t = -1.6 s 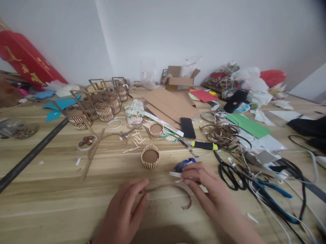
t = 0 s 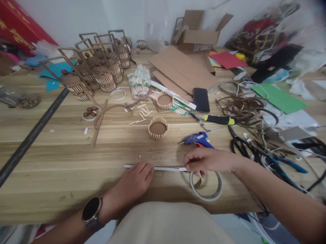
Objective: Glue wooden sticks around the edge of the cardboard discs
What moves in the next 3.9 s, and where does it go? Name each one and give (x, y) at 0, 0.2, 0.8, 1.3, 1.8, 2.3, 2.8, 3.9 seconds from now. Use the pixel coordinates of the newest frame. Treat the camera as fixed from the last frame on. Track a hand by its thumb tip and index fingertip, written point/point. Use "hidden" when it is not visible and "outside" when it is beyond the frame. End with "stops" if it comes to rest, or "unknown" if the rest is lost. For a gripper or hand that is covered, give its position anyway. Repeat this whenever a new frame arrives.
white double-sided tape roll: (205, 184) (201, 186) (199, 186) (197, 187) (197, 188) (201, 189) (207, 184) hidden
thin brown cardboard strip: (167, 169) (164, 171) (167, 171) (166, 171) (166, 171) (166, 171) (167, 171) (182, 171)
left hand: (147, 174)/(153, 171) (147, 173)/(150, 172) (163, 181)/(167, 176) (165, 181)/(169, 174) (166, 183)/(172, 174) (167, 183)/(172, 175) (167, 182)/(171, 177) (180, 172)/(177, 178)
right hand: (186, 172)/(191, 173) (184, 175)/(187, 175) (184, 174)/(185, 178) (182, 173)/(184, 179) (180, 172)/(184, 179) (183, 171)/(188, 180) (188, 171)/(188, 175) (192, 172)/(190, 175)

